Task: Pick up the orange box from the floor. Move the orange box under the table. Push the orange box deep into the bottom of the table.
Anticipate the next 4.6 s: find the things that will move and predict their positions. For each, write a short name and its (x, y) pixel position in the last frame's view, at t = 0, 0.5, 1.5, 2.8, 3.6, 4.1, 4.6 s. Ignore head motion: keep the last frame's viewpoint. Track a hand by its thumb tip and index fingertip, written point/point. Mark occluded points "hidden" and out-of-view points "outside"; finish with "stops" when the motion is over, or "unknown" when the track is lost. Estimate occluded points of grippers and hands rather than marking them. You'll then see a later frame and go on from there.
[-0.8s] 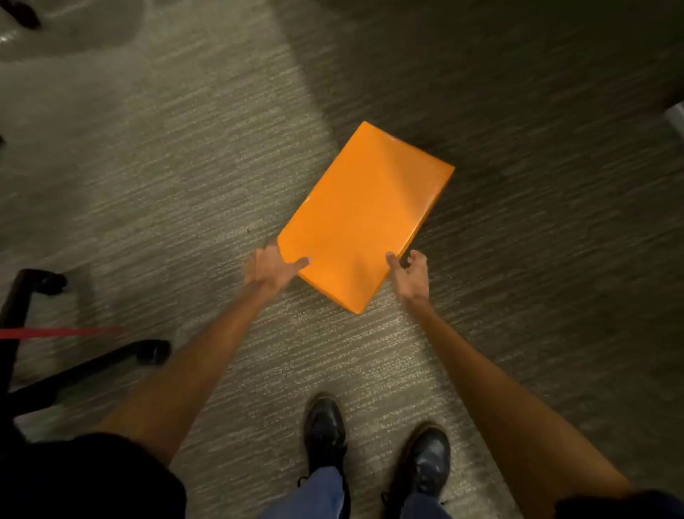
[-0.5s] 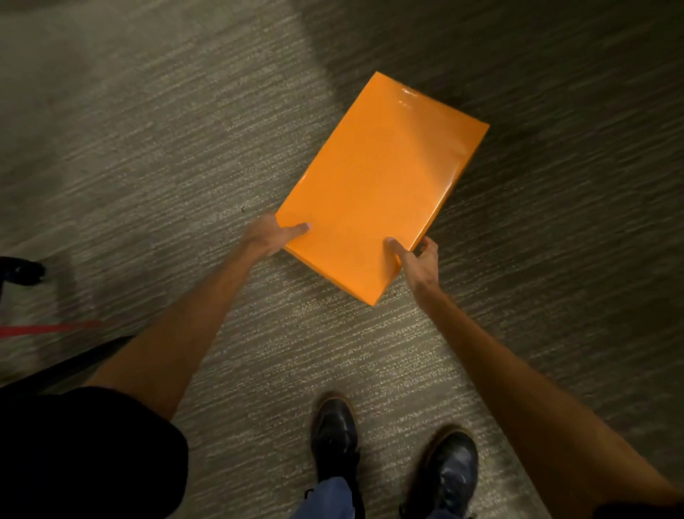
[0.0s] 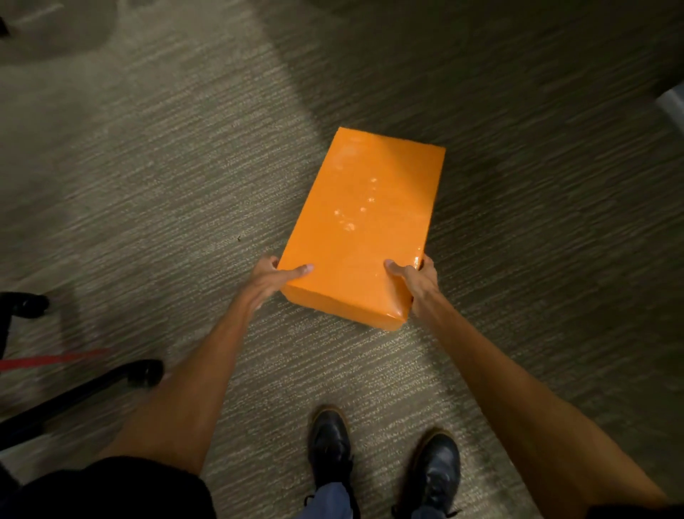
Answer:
orange box: (364, 223) (445, 158) outside outside outside outside outside
left hand: (314, 265)/(297, 268) (340, 254)/(317, 256) outside outside outside outside outside
right hand: (386, 262)/(415, 255) (488, 246)/(533, 233) outside outside outside outside outside

